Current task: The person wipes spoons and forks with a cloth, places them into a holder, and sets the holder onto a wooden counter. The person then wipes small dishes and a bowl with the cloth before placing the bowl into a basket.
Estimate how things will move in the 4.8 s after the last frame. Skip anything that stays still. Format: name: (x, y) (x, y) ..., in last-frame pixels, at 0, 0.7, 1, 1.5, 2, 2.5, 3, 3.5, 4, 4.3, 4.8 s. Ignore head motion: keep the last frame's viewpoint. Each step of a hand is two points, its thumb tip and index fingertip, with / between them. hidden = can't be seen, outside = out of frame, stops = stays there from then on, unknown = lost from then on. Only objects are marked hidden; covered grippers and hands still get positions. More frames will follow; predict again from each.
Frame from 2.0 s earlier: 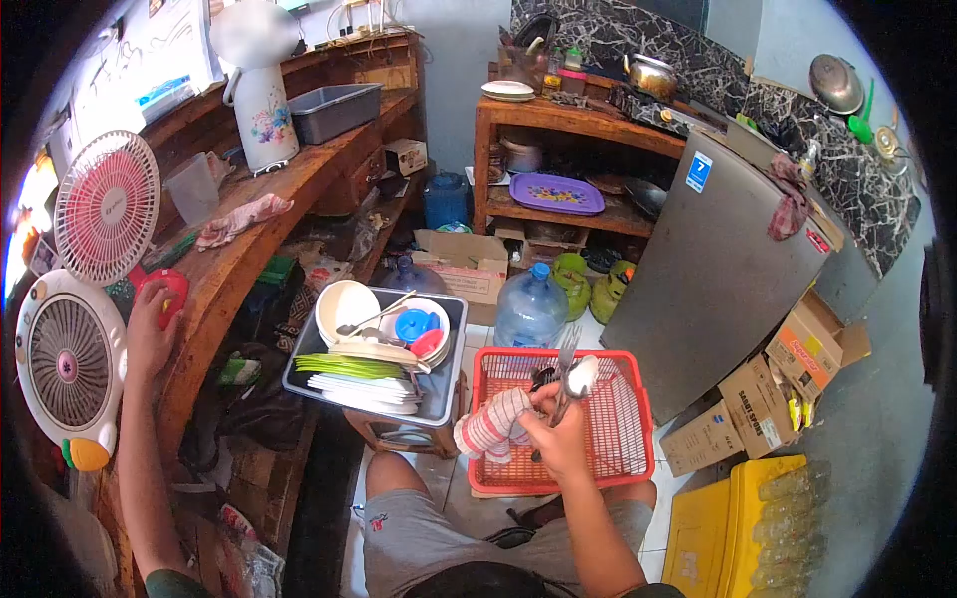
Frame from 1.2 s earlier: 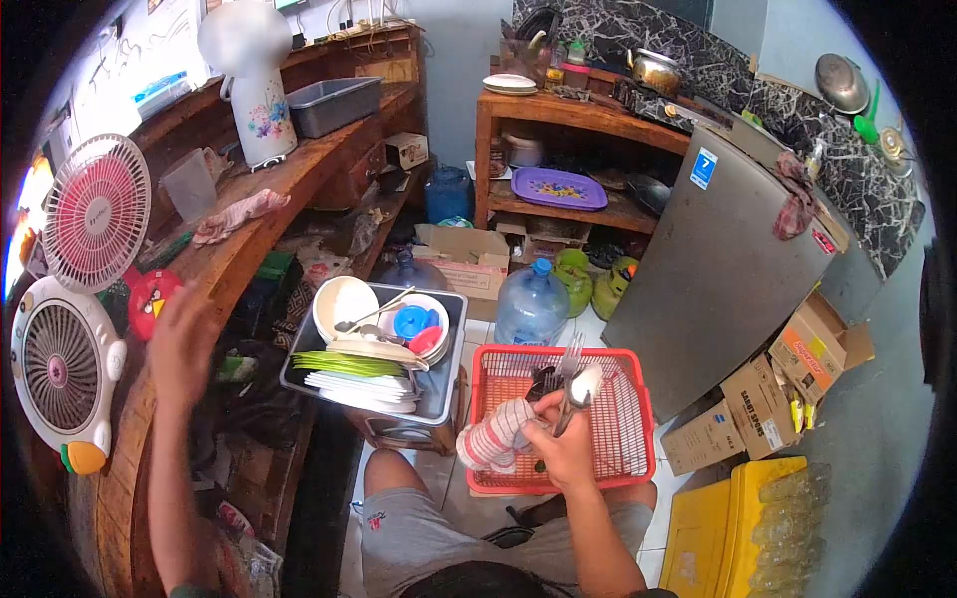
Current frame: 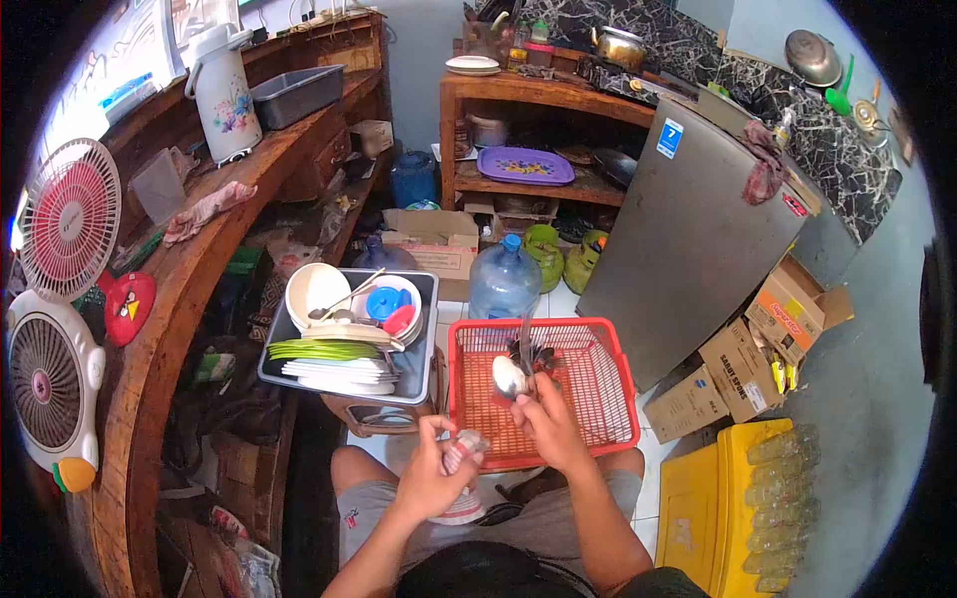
red-striped white cloth: (461, 466) (471, 461) (476, 462) (469, 467) (468, 462) (418, 413) (424, 435) (388, 434) (383, 419) (396, 442) (376, 405)
metal spoon: (514, 387) (503, 390) (490, 395) (462, 381) (543, 371) (490, 374) (486, 380) (477, 386) (471, 391) (464, 398) (467, 399)
metal fork: (526, 363) (521, 360) (512, 365) (540, 380) (582, 374) (542, 393) (538, 392) (529, 393) (520, 400) stops
left hand: (474, 454)/(447, 431) (500, 456)/(469, 413) (505, 457)/(492, 450) (476, 430)/(473, 443) (473, 474)/(447, 458) (377, 396)/(404, 405) (401, 389)/(394, 388) (400, 404)/(390, 378) (386, 389)/(383, 384) (385, 389)/(402, 413) (385, 404)/(387, 397)
right hand: (522, 398)/(519, 396) (518, 387)/(502, 392) (507, 390)/(487, 391) (528, 397)/(516, 409) (540, 391)/(535, 384) (505, 410)/(499, 401) (501, 414)/(494, 405) (494, 421)/(489, 412) (486, 425)/(481, 418) (483, 425)/(477, 421) (484, 434)/(479, 429)

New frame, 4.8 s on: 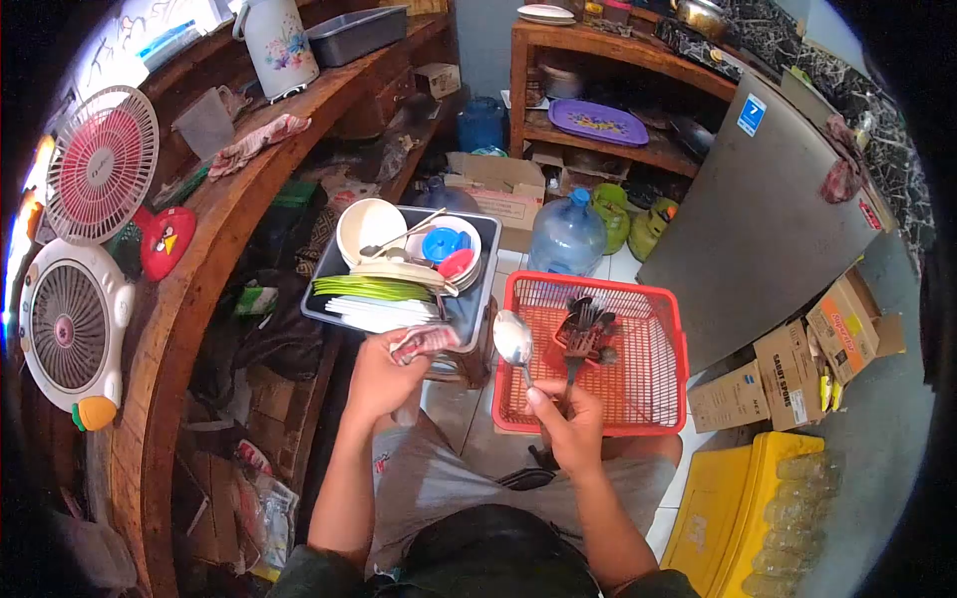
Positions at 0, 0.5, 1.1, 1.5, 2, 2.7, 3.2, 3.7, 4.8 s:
red-striped white cloth: (420, 353) (417, 379) (435, 368) (429, 374) (433, 361) (481, 376) (483, 371) (485, 360) (538, 421)
metal spoon: (520, 357) (516, 358) (517, 353) (519, 354) (519, 357) (507, 359) (499, 377) (499, 372) (585, 347)
metal fork: (573, 371) (569, 371) (570, 365) (572, 363) (572, 371) (560, 376) (539, 393) (542, 386) hidden
left hand: (430, 353)/(434, 345) (426, 359)/(434, 338) (450, 385)/(440, 363) (436, 385)/(430, 378) (450, 346)/(450, 333) (438, 379)/(472, 348) (470, 353)/(485, 351) (475, 344)/(491, 334) (541, 412)/(548, 415)
right hand: (533, 399)/(529, 392) (529, 396)/(525, 389) (529, 391)/(526, 384) (532, 392)/(528, 383) (533, 395)/(529, 388) (523, 398)/(520, 388) (510, 409)/(510, 396) (510, 402)/(509, 390) (579, 362)/(536, 375)

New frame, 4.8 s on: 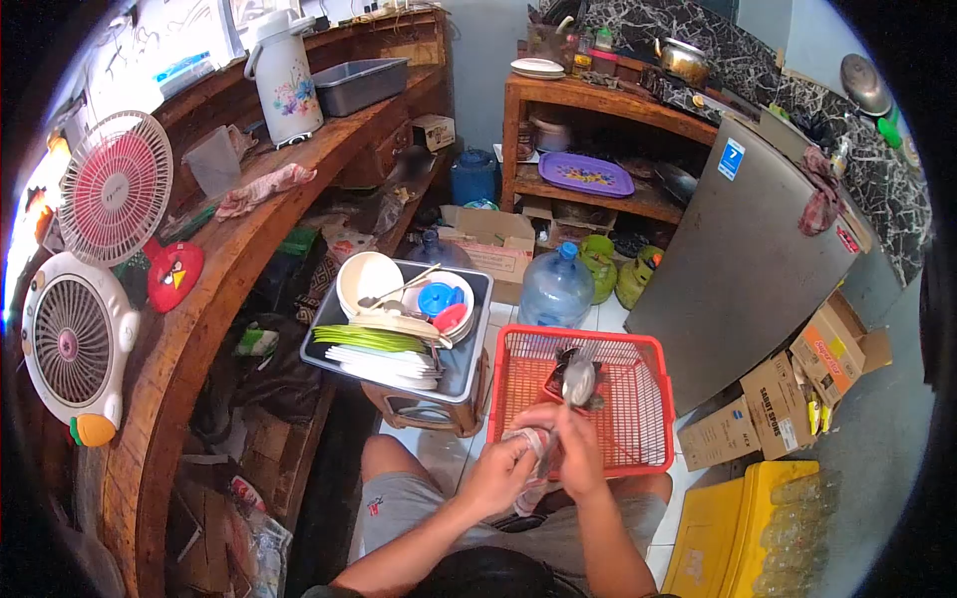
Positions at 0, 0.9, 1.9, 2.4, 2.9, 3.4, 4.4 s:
red-striped white cloth: (529, 463) (490, 424) (509, 428) (527, 457) (518, 446) (521, 448) (485, 385)
metal fork: hidden hidden (545, 417) (535, 402) (535, 386) (541, 397) (519, 420)
left hand: (532, 455)/(538, 457) (479, 427)/(497, 400) (495, 415)/(505, 400) (518, 441)/(527, 424) (514, 437)/(521, 428) (513, 437)/(519, 423) (475, 379)/(479, 366)
right hand: (566, 408)/(527, 421) (552, 415)/(534, 439) (552, 425)/(542, 426) (538, 416)/(536, 416) (535, 419)/(532, 418) (529, 414)/(529, 408) (524, 442)/(524, 435)

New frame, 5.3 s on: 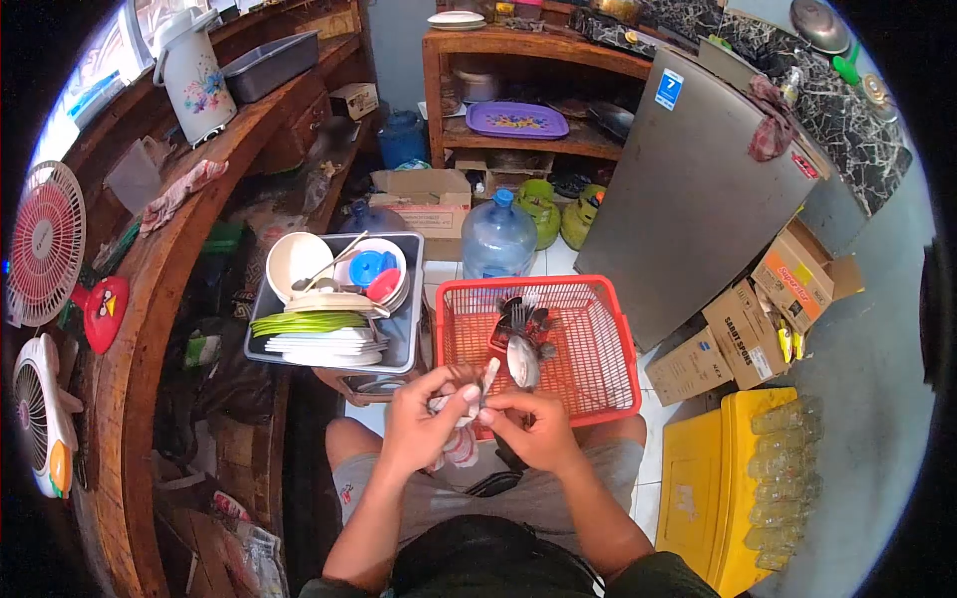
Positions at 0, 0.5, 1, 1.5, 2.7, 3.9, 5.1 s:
red-striped white cloth: (456, 426) (474, 321) (474, 325) (500, 322) (480, 397) (476, 417) (368, 419)
metal spoon: (523, 372) (593, 286) (585, 279) (590, 276) hidden hidden hidden
metal fork: (484, 389) (466, 318) (503, 299) (519, 330) hidden (430, 406) (298, 461)
left hand: (474, 396)/(467, 388) (468, 323)/(471, 309) (516, 306)/(520, 289) (527, 335)/(515, 305) (483, 419)/(486, 366) (448, 399)/(469, 391) (344, 383)/(401, 365)
right hand: (488, 415)/(487, 405) (556, 313)/(567, 261) (554, 314)/(560, 258) (558, 313)/(568, 251) (538, 402)/(530, 396) (528, 395)/(520, 395) (407, 365)/(413, 360)

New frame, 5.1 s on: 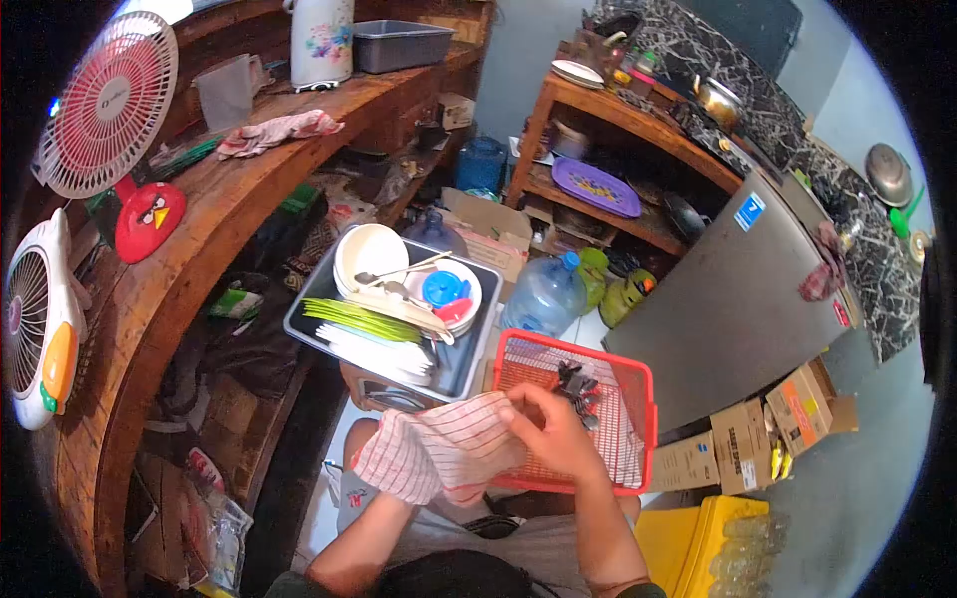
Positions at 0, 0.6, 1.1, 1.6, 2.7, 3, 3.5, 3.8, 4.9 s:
red-striped white cloth: (437, 448) hidden hidden (357, 407) (481, 444) (481, 440) (501, 446) (510, 449) (504, 425)
metal fork: (338, 468) hidden hidden (303, 409) (511, 432) (499, 429) (529, 442) (522, 420) (527, 431)
metal spoon: (407, 296) (407, 296) (404, 291) (430, 272) (568, 440) (625, 443) (575, 448) (567, 446) (573, 452)
right hand: (505, 411)/(506, 406) (415, 298)/(424, 291) (414, 300)/(424, 297) (421, 271)/(434, 273) (568, 442)/(553, 436) (631, 440)/(608, 424) (567, 462)/(554, 458) (535, 470)/(529, 464) (539, 468)/(539, 464)

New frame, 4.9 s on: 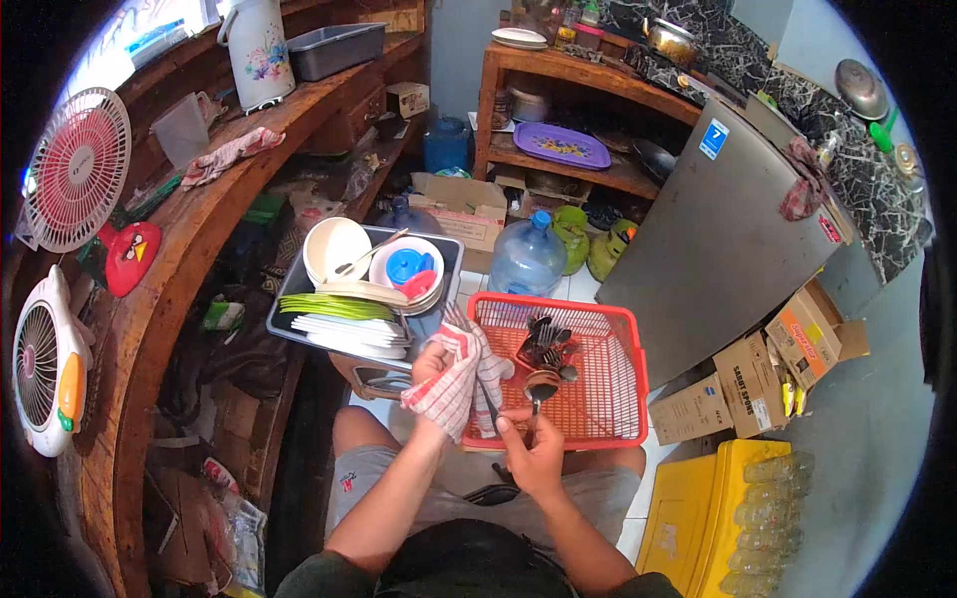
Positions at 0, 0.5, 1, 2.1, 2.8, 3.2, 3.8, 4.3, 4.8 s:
red-striped white cloth: (455, 380) (490, 414) (462, 373) (513, 439) (504, 438) (512, 436) (519, 434) (450, 416) (489, 422)
metal fork: (481, 384) (513, 346) (486, 379) (546, 369) (553, 372) (542, 362) hidden hidden hidden
metal spoon: (537, 402) (557, 398) (538, 405) (598, 382) (564, 402) (565, 394) (600, 383) (583, 384) (559, 386)
left hand: (471, 344)/(471, 337) (507, 393)/(512, 377) (479, 338)/(478, 326) (515, 429)/(531, 415) (516, 428)/(523, 421) (530, 433)/(527, 420) (500, 433)/(511, 425) (432, 385)/(449, 401) (506, 428)/(505, 417)
right hand: (502, 422)/(503, 418) (517, 418)/(516, 420) (505, 420)/(508, 413) (547, 382)/(546, 378) (565, 402)/(524, 397) (565, 395)/(523, 387) (608, 376)/(563, 393) (572, 379)/(540, 397) (536, 394)/(521, 408)

